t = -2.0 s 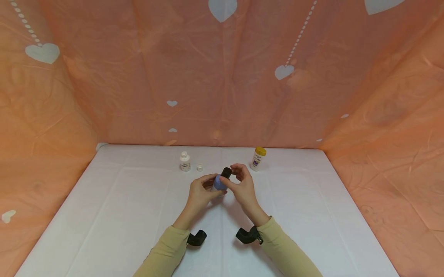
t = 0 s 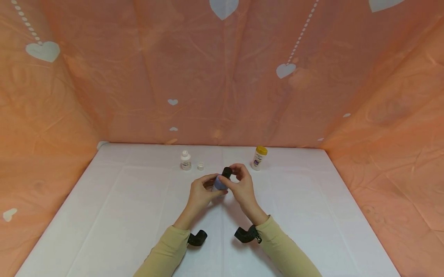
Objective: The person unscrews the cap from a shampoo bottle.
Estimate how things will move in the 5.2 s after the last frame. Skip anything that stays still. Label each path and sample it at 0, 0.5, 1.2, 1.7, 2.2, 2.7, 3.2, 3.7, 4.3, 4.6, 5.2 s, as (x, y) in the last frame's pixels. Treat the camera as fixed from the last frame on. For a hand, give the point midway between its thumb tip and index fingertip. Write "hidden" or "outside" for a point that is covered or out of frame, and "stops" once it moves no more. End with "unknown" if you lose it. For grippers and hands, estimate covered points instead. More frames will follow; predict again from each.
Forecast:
blue bottle: (220, 184) (220, 184) (220, 184) (217, 184) (210, 182) (197, 179) (186, 176) (184, 175) stops
black bottle cap: (227, 172) (228, 172) (230, 169) (231, 169) (226, 172) (216, 177) (208, 180) (202, 179) stops
left hand: (221, 184) (221, 184) (220, 185) (214, 186) (208, 184) (195, 181) (185, 177) (183, 175) (182, 175) (181, 174) (172, 182)
right hand: (222, 172) (222, 173) (225, 169) (225, 170) (222, 167) (213, 173) (203, 181) (198, 181) (197, 179) (198, 177) (216, 171)

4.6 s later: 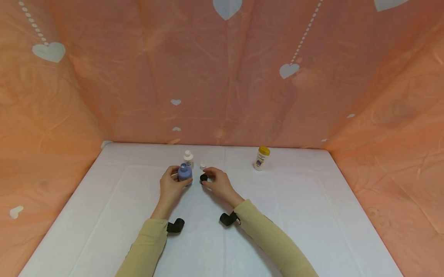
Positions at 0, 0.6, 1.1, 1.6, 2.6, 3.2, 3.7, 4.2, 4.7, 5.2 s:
white bottle with printed label: (261, 160) (261, 160) (261, 160) (261, 160) (261, 160) (261, 158) (260, 160) (259, 162) (253, 166) (240, 175)
yellow bottle cap: (264, 151) (264, 151) (264, 151) (264, 151) (264, 151) (264, 151) (263, 151) (262, 154) (256, 158) (243, 166)
left hand: (183, 174) (174, 181) (197, 183) (227, 178) (249, 161) (256, 159) (257, 160) (257, 162) (250, 167) (239, 175)
right hand: (200, 177) (218, 171) (236, 177) (265, 175) (268, 156) (263, 153) (261, 152) (259, 153) (252, 159) (240, 167)

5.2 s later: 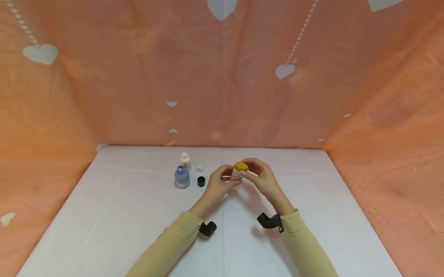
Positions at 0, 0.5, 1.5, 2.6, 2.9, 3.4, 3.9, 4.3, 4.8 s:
white bottle with printed label: (237, 176) (231, 180) (227, 180) (228, 182) (227, 182) (226, 187) (227, 188) (225, 180) (225, 180)
yellow bottle cap: (241, 167) (236, 169) (232, 167) (233, 168) (233, 170) (231, 175) (231, 176) (228, 169) (229, 169)
left hand: (236, 176) (231, 181) (228, 177) (229, 179) (229, 180) (226, 187) (226, 188) (225, 181) (225, 178)
right hand: (237, 168) (232, 171) (230, 169) (230, 170) (229, 171) (229, 177) (230, 175) (231, 172) (227, 173)

